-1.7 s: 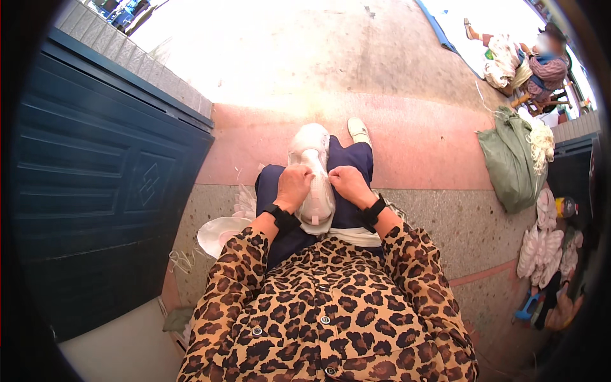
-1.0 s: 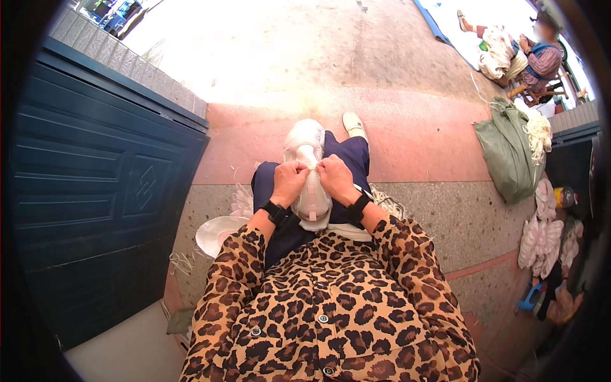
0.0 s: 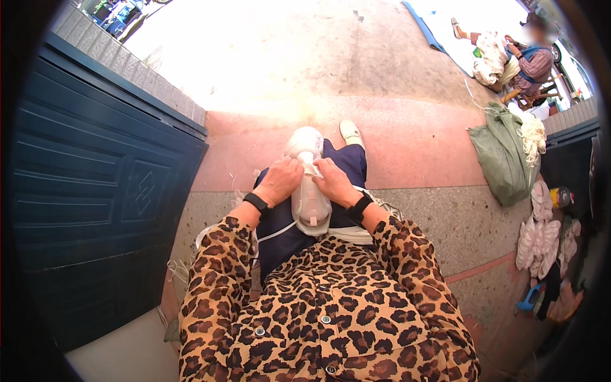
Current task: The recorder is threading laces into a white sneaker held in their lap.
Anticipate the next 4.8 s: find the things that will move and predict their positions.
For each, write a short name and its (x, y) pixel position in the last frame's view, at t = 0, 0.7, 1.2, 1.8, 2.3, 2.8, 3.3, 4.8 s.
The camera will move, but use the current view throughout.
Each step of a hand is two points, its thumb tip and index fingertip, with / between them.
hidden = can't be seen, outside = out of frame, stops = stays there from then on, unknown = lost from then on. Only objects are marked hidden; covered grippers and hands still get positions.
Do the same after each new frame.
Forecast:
left hand: (292, 172)/(290, 172) (73, 206)/(75, 204) (281, 180)/(282, 176) (316, 174)/(318, 176) (314, 174)/(316, 176) (308, 173)/(310, 172) (321, 183)/(313, 185) (299, 174)/(295, 175)
right hand: (318, 176)/(317, 165) (501, 179)/(495, 168) (462, 158)/(457, 147) (330, 181)/(333, 187) (326, 172)/(328, 174) (322, 173)/(325, 173) (327, 183)/(326, 181) (309, 167)/(315, 167)

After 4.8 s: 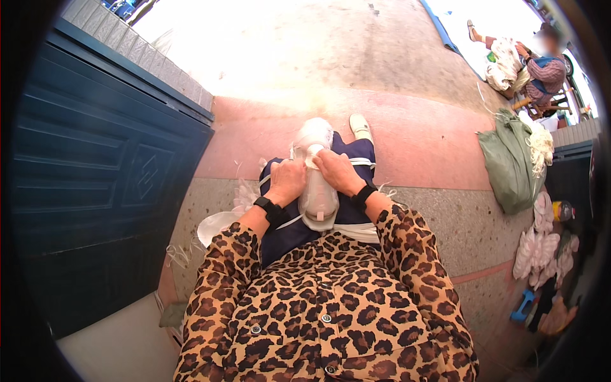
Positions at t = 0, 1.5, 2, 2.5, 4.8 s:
white flat shoelace: (311, 163) (323, 169) (322, 165) (326, 168) (340, 179)
left hand: (305, 167)/(301, 168) (341, 189)/(337, 187) (321, 172)/(321, 171) (307, 168)/(305, 167) (151, 105)/(151, 122)
right hand: (317, 160)/(322, 161) (341, 169)/(333, 173) (328, 167)/(321, 164) (349, 141)/(336, 142) (579, 98)/(576, 94)

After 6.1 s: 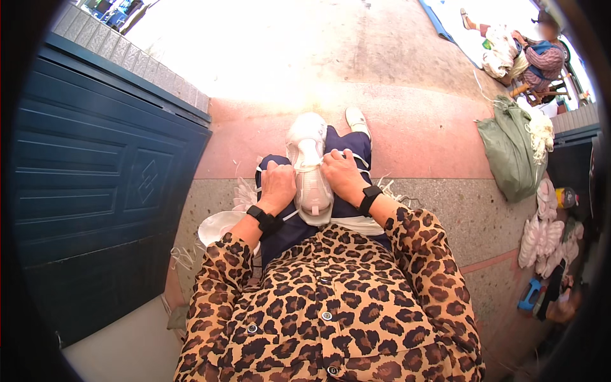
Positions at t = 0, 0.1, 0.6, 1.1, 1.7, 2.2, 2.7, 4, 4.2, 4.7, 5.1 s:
white flat shoelace: (308, 168) (309, 168) (312, 166) (311, 167) (326, 164) (317, 159) (317, 170) (318, 167) (312, 165) stops
left hand: (294, 173)/(291, 176) (293, 173)/(290, 176) (300, 173)/(296, 174) (297, 181)/(296, 176) (326, 156)/(327, 142) (323, 146)/(318, 132) (299, 163)/(303, 150) (329, 178)/(333, 161) (274, 129)/(278, 144) (170, 133)/(179, 140) (293, 181)/(297, 179)
right hand: (330, 171)/(330, 170) (329, 172)/(329, 171) (328, 169)/(331, 169) (330, 181)/(333, 178) (327, 177)/(328, 177) (330, 164)/(325, 163) (502, 90)/(495, 86) unknown

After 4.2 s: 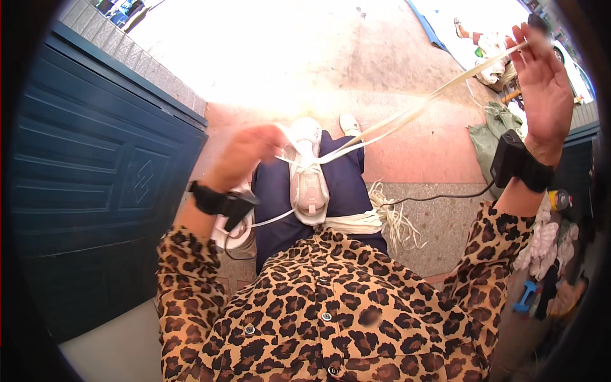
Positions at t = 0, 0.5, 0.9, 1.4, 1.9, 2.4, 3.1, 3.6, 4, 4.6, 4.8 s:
white flat shoelace: (311, 163) (307, 170) (307, 173) (306, 172) (307, 171) (308, 171) (317, 170) (320, 175) (309, 174) (321, 185) (320, 182)
left hand: (273, 130)/(276, 145) (168, 133)/(177, 140) (289, 184)/(293, 182) (289, 182)/(288, 185) (292, 179)/(287, 180) (301, 189)/(294, 185) (317, 168)/(311, 163) (326, 172)/(322, 160) (292, 167)/(292, 163) (327, 179)/(322, 175) (318, 172)/(314, 170)
right hand: (546, 45)/(539, 42) (339, 178)/(339, 180) (332, 182)/(333, 183) (326, 183)/(325, 182) (328, 182)/(327, 182) (327, 186)/(329, 184) (324, 184)/(322, 181) (478, 90)/(474, 85) (353, 138)/(351, 142) (317, 205)/(326, 209) (332, 209)/(340, 212)

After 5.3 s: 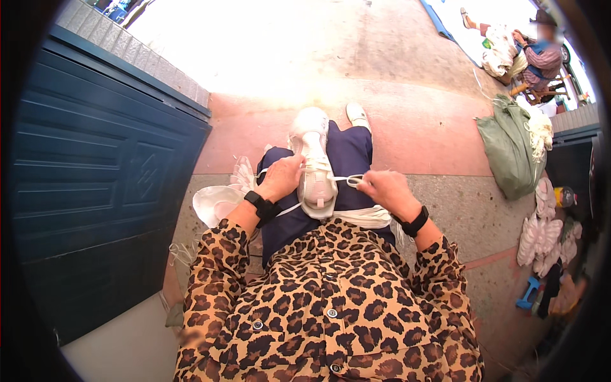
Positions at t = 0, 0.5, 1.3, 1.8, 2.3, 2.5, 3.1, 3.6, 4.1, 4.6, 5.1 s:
left hand: (301, 169)/(300, 163) (297, 171)/(295, 172) (305, 159)/(305, 159) (253, 123)/(258, 140) (245, 151)/(250, 147) (310, 175)/(309, 173) (309, 178)/(308, 179) (320, 178)/(319, 179) (327, 167)/(323, 171) (175, 60)/(183, 61) (218, 77)/(218, 68)
right hand: (362, 184)/(369, 186) (311, 177)/(313, 178) (535, 162)/(531, 166) (418, 134)/(409, 134) (340, 181)/(343, 179) (339, 185)/(342, 186) (329, 180)/(329, 166) (331, 180)/(327, 165) (339, 156)/(337, 149) (338, 172)/(341, 172) (326, 171)/(329, 174)

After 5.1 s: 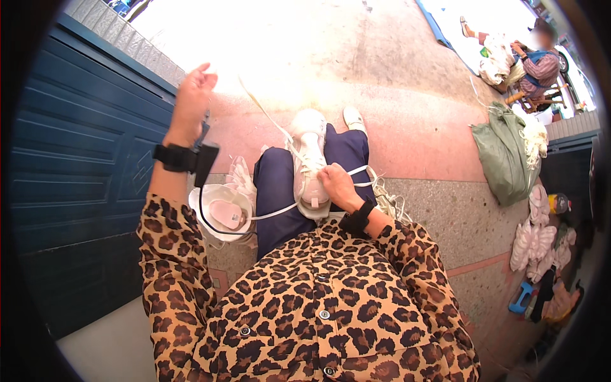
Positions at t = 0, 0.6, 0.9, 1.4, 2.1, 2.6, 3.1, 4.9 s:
left hand: (216, 77)/(217, 69) (300, 187)/(299, 181) (299, 176)/(296, 173) (136, 165)/(140, 174) (287, 184)/(286, 182) (292, 180)/(291, 182) (302, 189)/(295, 185) (291, 173)/(292, 163)
right hand: (320, 173)/(323, 176) (320, 177)/(315, 167) (314, 180)/(313, 169) (390, 121)/(378, 117) (337, 182)/(338, 183) (335, 176)/(338, 179) (329, 185)/(333, 183) (482, 119)/(467, 114)

